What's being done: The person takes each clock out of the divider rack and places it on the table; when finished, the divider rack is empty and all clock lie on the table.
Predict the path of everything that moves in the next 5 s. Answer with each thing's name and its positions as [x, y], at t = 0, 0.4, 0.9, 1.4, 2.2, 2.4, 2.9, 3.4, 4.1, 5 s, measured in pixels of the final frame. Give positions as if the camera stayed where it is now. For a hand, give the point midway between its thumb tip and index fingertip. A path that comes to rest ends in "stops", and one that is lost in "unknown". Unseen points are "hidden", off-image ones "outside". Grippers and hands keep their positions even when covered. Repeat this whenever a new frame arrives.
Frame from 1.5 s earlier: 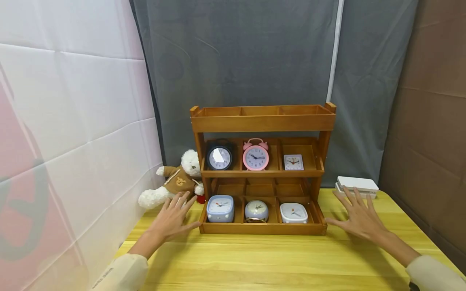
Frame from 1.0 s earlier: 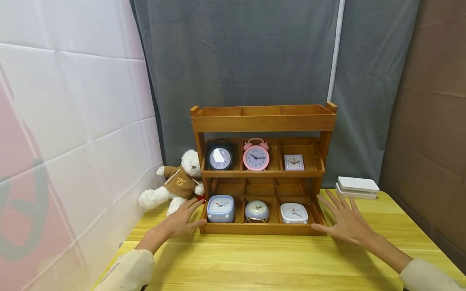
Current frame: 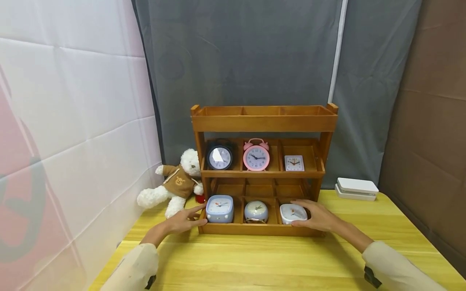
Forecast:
white rounded-square alarm clock: [293, 213] [293, 214] [293, 213] [295, 209] [330, 209] [339, 209] [340, 216] [336, 212] [331, 204] [332, 204]
right hand: [281, 212] [277, 212] [276, 214] [278, 208] [314, 208] [321, 207] [322, 214] [320, 210] [317, 202] [303, 204]

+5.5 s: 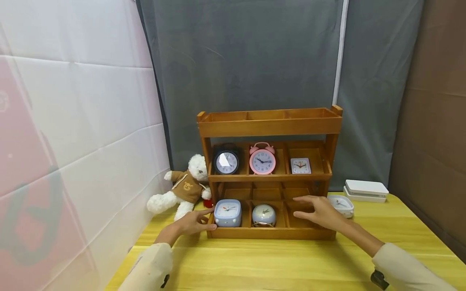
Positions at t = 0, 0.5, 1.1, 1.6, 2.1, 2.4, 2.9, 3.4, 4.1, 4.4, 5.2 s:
round silver-blue alarm clock with gold handle: [264, 215] [264, 215] [263, 215] [264, 214] [266, 209] [275, 208] [300, 206] [336, 202] [370, 204] [377, 211] [372, 216]
right hand: [283, 206] [264, 207] [253, 212] [250, 212] [251, 205] [259, 204] [285, 202] [319, 200] [354, 200] [359, 207] [358, 211]

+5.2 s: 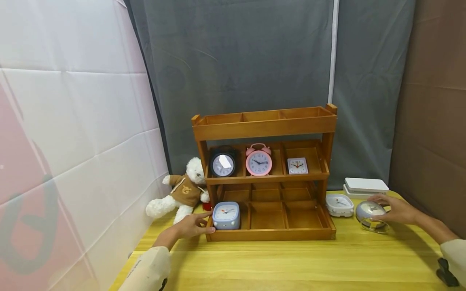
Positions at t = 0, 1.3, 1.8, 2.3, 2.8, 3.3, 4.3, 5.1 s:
round silver-blue alarm clock with gold handle: [371, 214] [367, 206] stops
right hand: [358, 209] [355, 200] [344, 200] [320, 207] [289, 205] [258, 205] [215, 211] [220, 210]

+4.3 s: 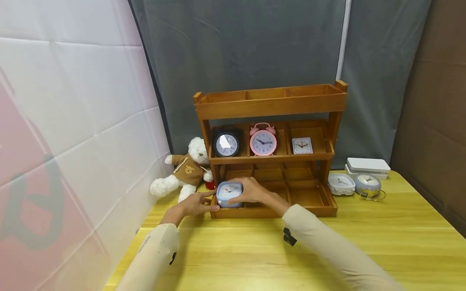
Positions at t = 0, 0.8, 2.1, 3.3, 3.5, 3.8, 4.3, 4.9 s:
light blue rounded-square alarm clock: [230, 194] [236, 191] [284, 188] [354, 189] [357, 194] [354, 199] stops
right hand: [218, 192] [224, 191] [271, 187] [339, 186] [342, 192] [340, 197] [336, 195] [335, 191]

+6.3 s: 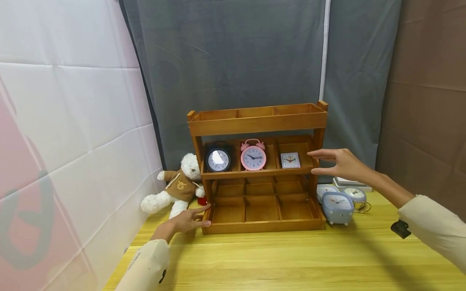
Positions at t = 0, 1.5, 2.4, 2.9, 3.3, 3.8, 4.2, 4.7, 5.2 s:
small lavender square clock: [290, 160] [290, 160] [308, 161] [330, 171] [348, 180] [365, 197] [370, 208] [367, 217] [363, 217]
right hand: [300, 163] [279, 155] [299, 157] [321, 167] [338, 176] [355, 192] [359, 204] [354, 212] [352, 210]

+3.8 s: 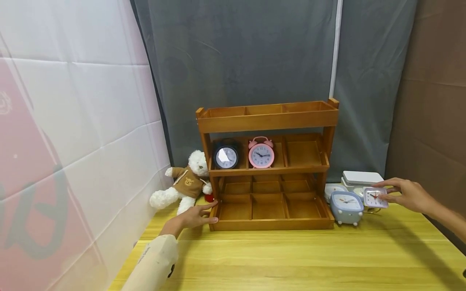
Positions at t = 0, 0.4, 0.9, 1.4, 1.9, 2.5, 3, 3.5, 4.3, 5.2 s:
small lavender square clock: [376, 197] [381, 209] [377, 218] [373, 217] [371, 218] [371, 218] [371, 218] [371, 218] hidden hidden
right hand: [365, 192] [369, 204] [363, 212] [361, 210] [363, 207] [362, 191] [348, 179] [322, 167] [279, 154] [257, 149]

